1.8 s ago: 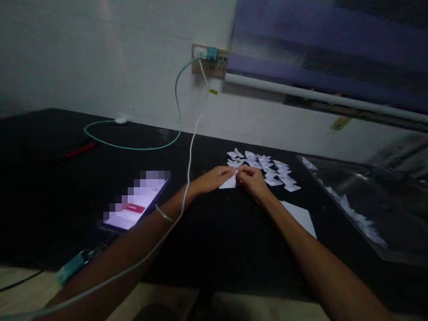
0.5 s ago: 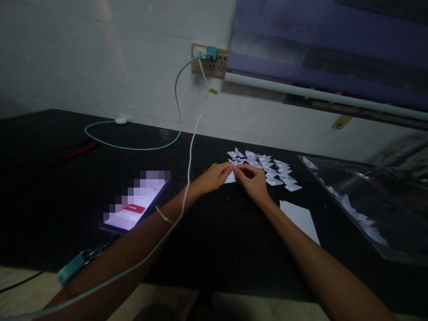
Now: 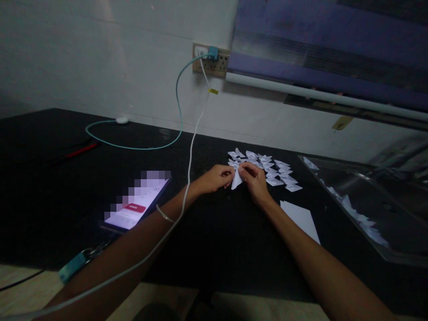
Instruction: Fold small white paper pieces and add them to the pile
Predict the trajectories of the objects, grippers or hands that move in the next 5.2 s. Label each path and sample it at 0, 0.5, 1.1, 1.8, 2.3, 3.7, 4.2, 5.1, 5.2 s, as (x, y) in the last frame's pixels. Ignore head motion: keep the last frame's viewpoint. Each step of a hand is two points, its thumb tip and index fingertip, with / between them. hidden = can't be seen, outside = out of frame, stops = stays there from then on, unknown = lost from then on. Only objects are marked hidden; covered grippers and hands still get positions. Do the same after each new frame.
small white folded paper: (236, 178) (236, 178) (231, 167) (235, 167) (234, 176) (234, 175) (229, 166) (233, 166) (233, 167)
left hand: (236, 177)/(230, 183) (239, 174)/(232, 184) (229, 169)/(230, 176) (238, 173)/(233, 177) (238, 169)/(229, 186) (239, 171)/(230, 184) (236, 170)/(229, 177) (235, 170)/(234, 164) (235, 169)/(233, 164)

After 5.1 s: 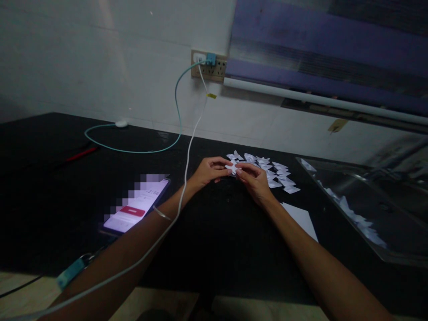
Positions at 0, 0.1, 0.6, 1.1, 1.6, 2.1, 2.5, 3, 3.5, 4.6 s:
left hand: (233, 172)/(232, 167) (234, 172)/(232, 167) (232, 167)/(230, 169) (232, 166)/(230, 166) (235, 173)/(232, 166) (233, 174)/(232, 171) (234, 173)/(232, 172) (234, 171)/(233, 164) (233, 169)/(231, 166) (233, 169)/(227, 176)

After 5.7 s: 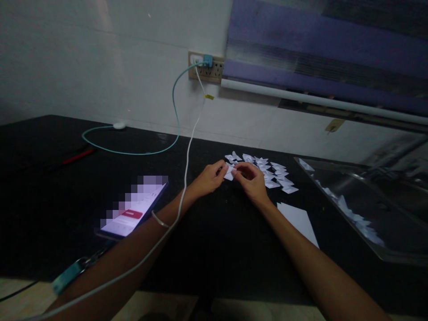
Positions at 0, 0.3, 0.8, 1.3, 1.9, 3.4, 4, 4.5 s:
left hand: (229, 167)/(224, 176) (228, 164)/(223, 174) (227, 167)/(223, 176) (230, 171)/(224, 180) (231, 169)/(224, 179) (227, 169)/(229, 166) (233, 168)/(232, 178) (232, 172)/(228, 182)
right hand: (232, 172)/(234, 169) (230, 174)/(231, 171) (231, 174)/(231, 170) (229, 183)/(230, 189) (226, 179)/(230, 189) (233, 171)/(234, 167) (235, 171)/(233, 167) (232, 171)/(231, 172)

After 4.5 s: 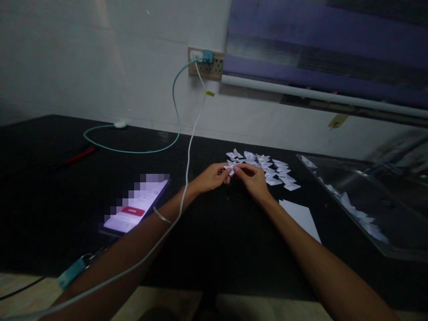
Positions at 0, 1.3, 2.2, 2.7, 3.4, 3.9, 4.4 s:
left hand: (234, 170)/(229, 180) (229, 158)/(230, 181) (235, 164)/(232, 185) (239, 168)/(234, 183) (242, 167)/(231, 183) (240, 169)/(230, 184) (230, 167)/(225, 177)
right hand: (233, 168)/(233, 169) (227, 172)/(227, 172) (227, 179)/(230, 181) (230, 177)/(233, 180) (231, 170)/(235, 167) (232, 168)/(232, 170) (230, 168)/(231, 169)

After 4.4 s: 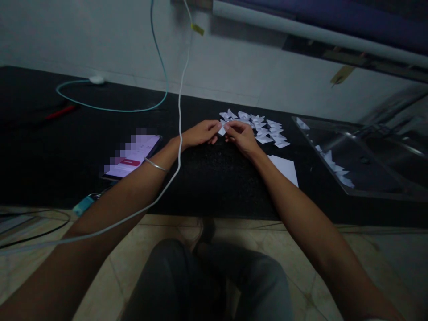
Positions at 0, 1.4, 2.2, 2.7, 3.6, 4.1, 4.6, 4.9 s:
small white folded paper: (223, 128) (222, 123) (219, 126) (221, 123) (223, 128) (225, 126) (226, 121) (218, 117)
left hand: (223, 126)/(219, 136) (223, 115)/(220, 128) (220, 115)/(216, 130) (221, 118)/(221, 126) (225, 125)/(223, 135) (226, 120)/(220, 133) (226, 110)/(220, 127) (215, 103)/(221, 116)
right hand: (223, 126)/(224, 129) (222, 125)/(223, 124) (221, 127)/(222, 129) (224, 121)/(225, 127) (223, 126)/(225, 133) (228, 121)/(227, 127) (230, 114)/(229, 123) (220, 121)/(221, 129)

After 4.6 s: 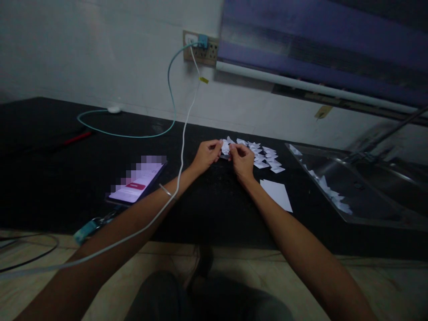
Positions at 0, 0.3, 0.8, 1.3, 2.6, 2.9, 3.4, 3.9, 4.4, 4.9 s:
small white folded paper: (225, 148) (219, 145) (223, 144) (217, 143) (225, 156) (226, 159) (225, 155) (223, 155) (221, 151) (220, 151)
left hand: (225, 140)/(220, 154) (216, 134)/(221, 144) (224, 140)/(221, 150) (218, 137)/(216, 148) (226, 152)/(228, 159) (227, 153)/(223, 167) unknown
right hand: (229, 143)/(228, 150) (220, 149)/(221, 155) (222, 151)/(224, 157) (221, 150)/(219, 159) (223, 154)/(228, 159) (223, 156)/(224, 157) (223, 157)/(223, 161) (222, 155)/(224, 158) (224, 151)/(225, 153) (219, 154)/(224, 153)

